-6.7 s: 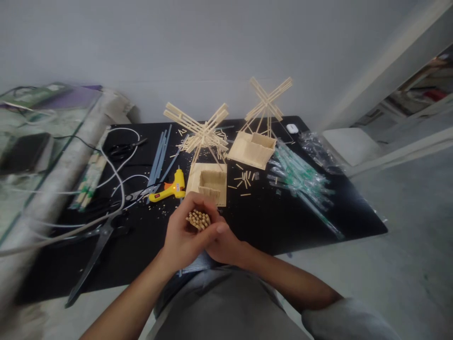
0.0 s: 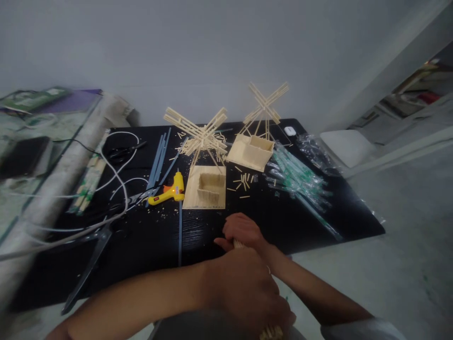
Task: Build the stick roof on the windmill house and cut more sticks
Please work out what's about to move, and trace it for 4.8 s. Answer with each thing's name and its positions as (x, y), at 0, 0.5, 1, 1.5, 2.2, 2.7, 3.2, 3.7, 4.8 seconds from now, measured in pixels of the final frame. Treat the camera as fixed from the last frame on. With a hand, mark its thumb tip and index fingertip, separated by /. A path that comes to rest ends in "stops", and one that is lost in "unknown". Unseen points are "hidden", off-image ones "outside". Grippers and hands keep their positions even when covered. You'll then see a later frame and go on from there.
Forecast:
bundle of wooden sticks: (241, 265) (244, 239) (251, 227) (249, 198) (240, 196) (234, 192) stops
single wooden stick: hidden hidden hidden hidden hidden (262, 207) (253, 205) (260, 195) (236, 212)
small pile of short stick offcuts: (244, 182) (245, 178) (250, 169) (253, 173) stops
right hand: (216, 239)/(228, 245) (235, 207)/(227, 193) (251, 182)/(245, 173) (246, 195)/(249, 192) (247, 193)/(250, 196) (257, 196)/(258, 199) (247, 194)/(250, 199) (251, 184)/(249, 181) (230, 203)/(226, 201)

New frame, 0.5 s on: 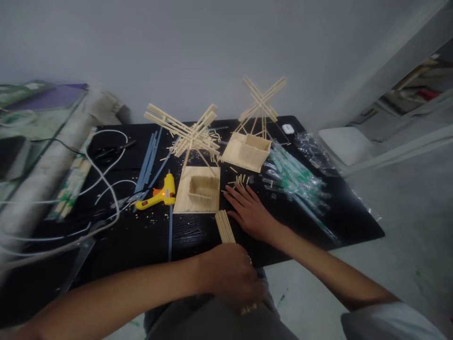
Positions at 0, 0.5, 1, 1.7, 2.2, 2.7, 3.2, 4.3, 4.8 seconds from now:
bundle of wooden sticks: (234, 257) (243, 240) (242, 206) (232, 204) (224, 202) stops
black cutting pliers: (78, 264) (78, 264) (78, 264) (78, 264) (78, 264) (78, 264) (78, 264) hidden (191, 228)
single wooden stick: hidden hidden hidden hidden (258, 211) (249, 208) (256, 199) (229, 219) (219, 211)
small pile of short stick offcuts: (240, 180) (246, 170) (249, 174) stops
left hand: (259, 294)/(246, 288) (273, 292)/(257, 277) (264, 254)/(254, 238) (242, 256)/(252, 227) (227, 262)/(234, 233) (233, 235)/(238, 227) (161, 234)/(157, 241) unknown
right hand: (230, 211)/(222, 195) (247, 184)/(241, 174) (241, 198)/(245, 194) (243, 195)/(245, 199) (253, 199)/(254, 203) (242, 197)/(245, 202) (245, 188)/(245, 183) (222, 211)/(218, 207) (210, 219)/(208, 225)

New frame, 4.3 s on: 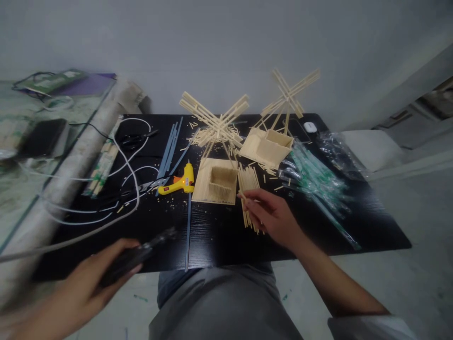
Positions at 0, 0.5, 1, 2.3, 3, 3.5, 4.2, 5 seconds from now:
black cutting pliers: hidden (212, 212) (215, 214) (215, 221) (217, 222) (220, 219) (207, 213) (187, 207)
single wooden stick: (249, 210) (240, 201) (241, 203) hidden (258, 257) (259, 249) (282, 215) (223, 203)
right hand: (244, 200)/(238, 197) (232, 207)/(228, 212) (233, 208)/(231, 218) (235, 218)/(231, 230) (234, 231)/(233, 213) (239, 227)/(237, 216) (263, 193)/(257, 189) (230, 197)/(228, 198)

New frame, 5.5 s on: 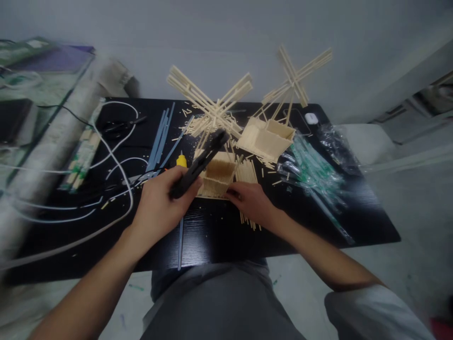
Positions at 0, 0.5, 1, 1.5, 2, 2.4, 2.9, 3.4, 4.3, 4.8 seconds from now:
black cutting pliers: (200, 164) (212, 158) (235, 149) (243, 154) (187, 191) (195, 203) (201, 202) (205, 195) (207, 192) (209, 192)
left hand: (199, 182)/(195, 184) (210, 177)/(205, 179) (228, 178)/(224, 177) (234, 178)/(227, 175) (198, 207)/(193, 214) (186, 223)/(191, 211) (189, 212)/(193, 191) (184, 204)/(197, 179) (176, 196)/(195, 182) (174, 195)/(197, 180)

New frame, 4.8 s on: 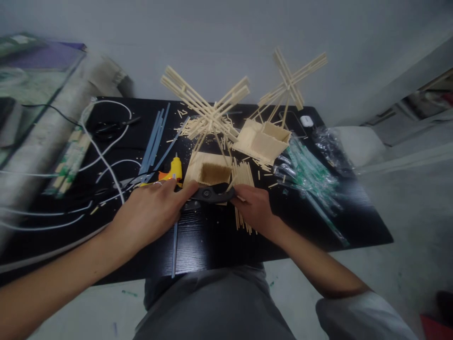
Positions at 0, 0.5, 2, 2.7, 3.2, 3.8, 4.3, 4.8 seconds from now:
black cutting pliers: (205, 195) (206, 208) (199, 239) (197, 239) (196, 231) (171, 206) (195, 224) (190, 221)
single wooden stick: hidden (219, 192) (237, 244) (235, 243) (233, 221) (271, 187) (226, 219) (217, 222)
left hand: (168, 200)/(192, 183) (173, 214)/(182, 201) (201, 246)/(182, 240) (197, 240)/(178, 246) (193, 233)/(171, 243) (164, 211)/(165, 237) (211, 240)/(208, 243) (206, 235)/(203, 238)
right hand: (228, 192)/(224, 198) (241, 220)/(241, 201) (233, 224)/(222, 228) (224, 222)/(223, 233) (230, 212)/(228, 222) (265, 187)/(263, 191) (235, 202)/(230, 195) (213, 233)/(213, 222)

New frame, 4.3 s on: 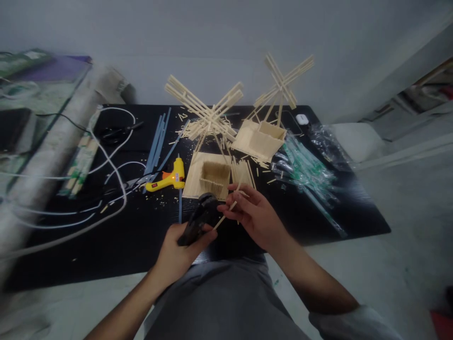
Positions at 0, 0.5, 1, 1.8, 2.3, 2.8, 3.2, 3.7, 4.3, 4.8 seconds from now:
black cutting pliers: (198, 218) (193, 216) (195, 213) (185, 204) (199, 194) (199, 197) (179, 209) (189, 216) (190, 216) (180, 214)
single wooden stick: (226, 212) (218, 215) (214, 215) (206, 222) (212, 203) (211, 207) (208, 210) (208, 210) (208, 210) (195, 208)
left hand: (213, 232)/(211, 236) (209, 227)/(206, 232) (213, 231)/(207, 234) (198, 215)/(201, 228) (208, 209)/(206, 204) (209, 212)/(208, 208) (175, 219)/(174, 208) (171, 222)/(174, 203) (162, 222)/(169, 222) (163, 216)/(166, 207)
right hand: (234, 194)/(229, 190) (214, 224)/(214, 216) (210, 222)/(214, 220) (211, 223)/(204, 222) (206, 213)/(202, 212) (205, 215)/(201, 213) (205, 216)/(203, 213) (212, 214)/(205, 202) (212, 213)/(206, 203) (209, 218)/(209, 214)

